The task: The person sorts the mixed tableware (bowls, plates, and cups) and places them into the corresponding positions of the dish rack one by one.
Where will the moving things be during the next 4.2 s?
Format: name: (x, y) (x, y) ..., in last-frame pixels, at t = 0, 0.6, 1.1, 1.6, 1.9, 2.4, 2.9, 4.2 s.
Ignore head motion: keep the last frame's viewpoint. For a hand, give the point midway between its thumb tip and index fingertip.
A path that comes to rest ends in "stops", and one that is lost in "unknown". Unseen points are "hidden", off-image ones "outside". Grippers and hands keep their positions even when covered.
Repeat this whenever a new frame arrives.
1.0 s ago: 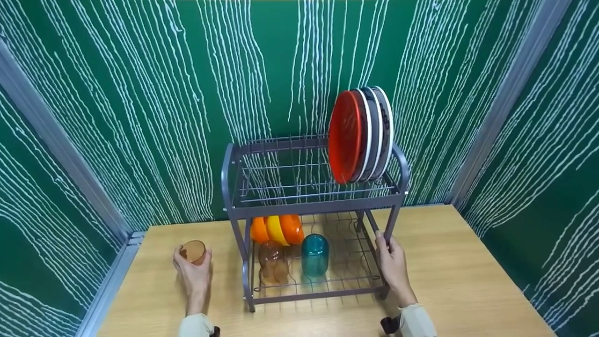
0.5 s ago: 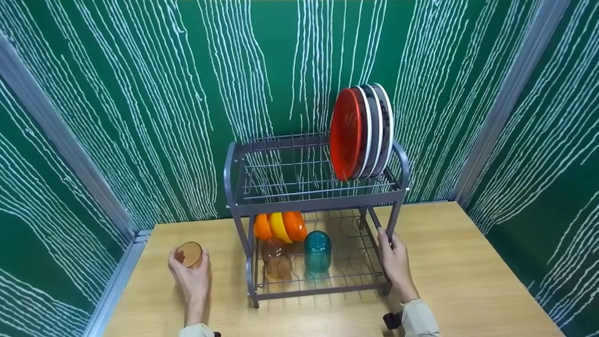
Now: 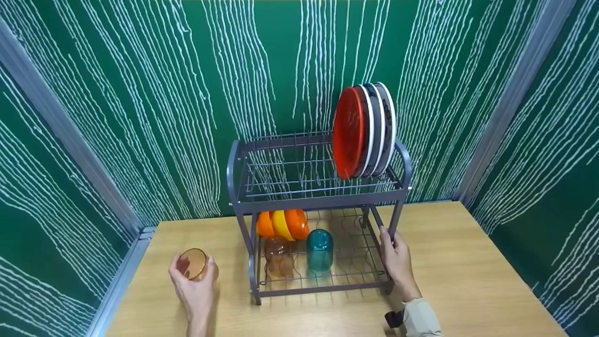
translucent brown cup: (193, 265) (206, 279) (221, 288) (241, 293) (259, 296) (300, 300) (327, 303) (354, 305)
left hand: (208, 254) (222, 266) (237, 276) (259, 280) (278, 283) (318, 288) (346, 291) (358, 297)
right hand: (394, 234) (393, 234) (392, 233) (400, 248) (400, 261) (389, 282) (378, 291) (386, 286)

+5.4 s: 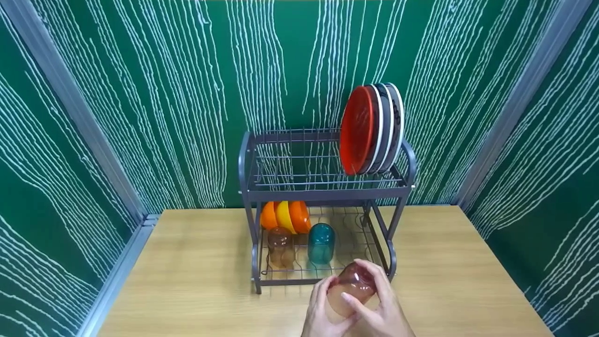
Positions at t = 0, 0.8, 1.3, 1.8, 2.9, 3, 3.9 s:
translucent brown cup: (352, 288) (361, 254) (361, 242) (357, 235) (354, 237) (353, 237) (354, 242)
left hand: (358, 292) (331, 295) (317, 303) (304, 314) (296, 316) stops
right hand: (363, 276) (372, 244) (372, 231) (367, 224) (359, 227) (359, 226) (369, 249)

